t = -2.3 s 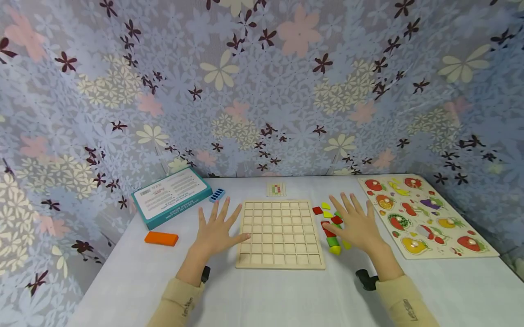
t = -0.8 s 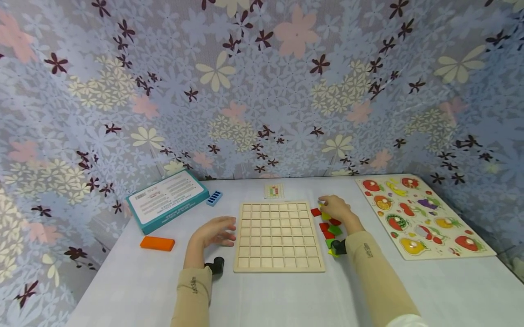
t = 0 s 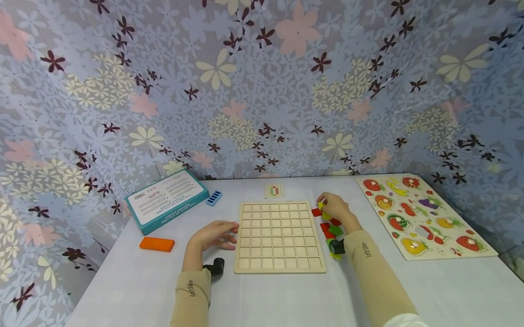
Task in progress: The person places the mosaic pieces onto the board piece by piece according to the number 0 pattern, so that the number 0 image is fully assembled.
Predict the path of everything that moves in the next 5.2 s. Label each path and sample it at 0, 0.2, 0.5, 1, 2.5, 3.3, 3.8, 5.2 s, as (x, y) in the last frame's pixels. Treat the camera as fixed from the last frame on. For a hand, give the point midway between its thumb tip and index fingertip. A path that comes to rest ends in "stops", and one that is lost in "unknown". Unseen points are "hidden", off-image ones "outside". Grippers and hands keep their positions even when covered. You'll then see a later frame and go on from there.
yellow quarter-circle mosaic tile: (321, 206) (319, 205) (314, 199) (294, 198) (265, 213) stops
right hand: (326, 205) (324, 204) (317, 199) (297, 196) (271, 210) (271, 213) (273, 213) (290, 211)

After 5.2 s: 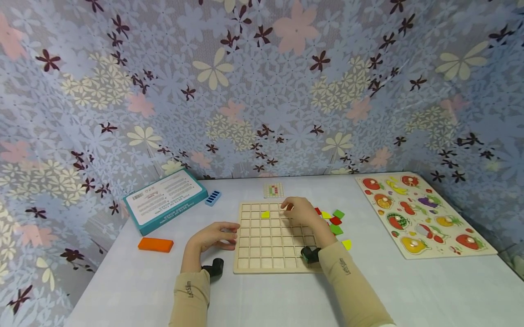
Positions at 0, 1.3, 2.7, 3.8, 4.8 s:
yellow quarter-circle mosaic tile: (326, 215) hidden (325, 214) (318, 209) (297, 209)
right hand: (289, 211) (314, 208) (328, 213) (322, 207) (302, 207)

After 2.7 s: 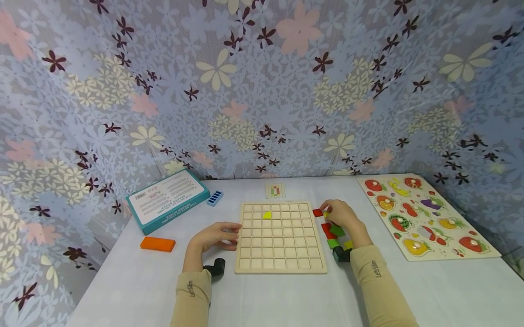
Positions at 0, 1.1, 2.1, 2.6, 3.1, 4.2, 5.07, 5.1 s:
yellow quarter-circle mosaic tile: (327, 215) (320, 210) (299, 210) (292, 211) (288, 212) (285, 216) stops
right hand: (330, 214) (324, 208) (304, 208) (297, 208) (294, 208) (291, 213) (294, 210) (295, 210)

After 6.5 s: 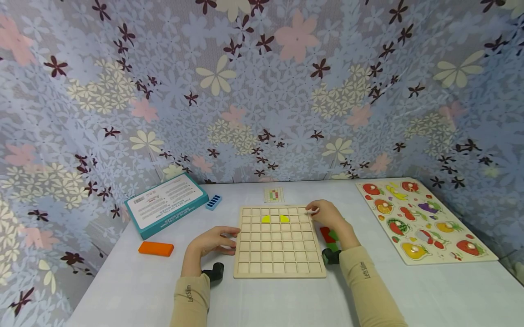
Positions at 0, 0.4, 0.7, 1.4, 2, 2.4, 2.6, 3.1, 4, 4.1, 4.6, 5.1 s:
red square mosaic tile: (317, 216) (317, 216) (316, 217) (317, 217) (311, 209) (301, 209) (297, 210) (286, 212) (275, 218) stops
right hand: (315, 213) (320, 216) (321, 216) (323, 218) (316, 209) (305, 207) (301, 208) (290, 209) (281, 214) (280, 214) (284, 214) (285, 213)

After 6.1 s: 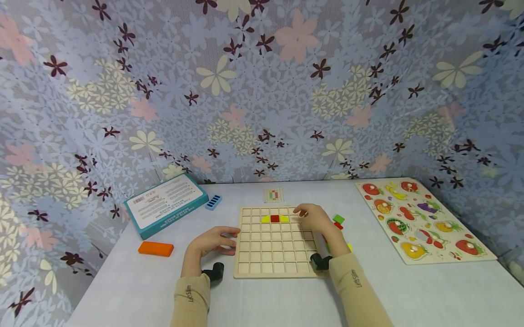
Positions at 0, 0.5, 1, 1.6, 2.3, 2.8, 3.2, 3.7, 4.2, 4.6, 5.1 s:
red square mosaic tile: (324, 231) (324, 231) (324, 231) (325, 229) (322, 220) (311, 218) (298, 219) (287, 224) stops
right hand: (302, 215) (315, 219) (328, 228) (329, 226) (325, 218) (315, 216) (303, 216) (294, 219) (293, 221) stops

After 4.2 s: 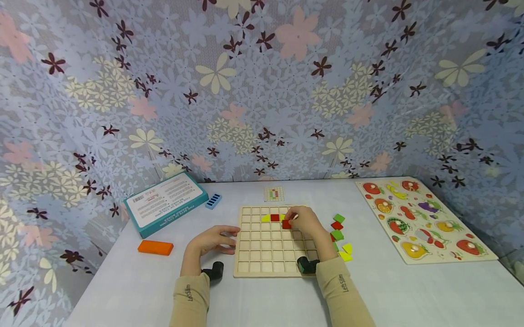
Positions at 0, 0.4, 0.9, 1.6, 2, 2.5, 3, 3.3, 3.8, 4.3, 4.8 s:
red square mosaic tile: (337, 225) (337, 225) (337, 225) (337, 225) (337, 225) (337, 225) (337, 225) (335, 224) (335, 223) (332, 220) (321, 219)
right hand: (293, 220) (294, 222) (294, 224) (306, 217) (314, 217) (328, 219) (336, 221) (339, 220) (343, 217) (336, 214) (327, 213)

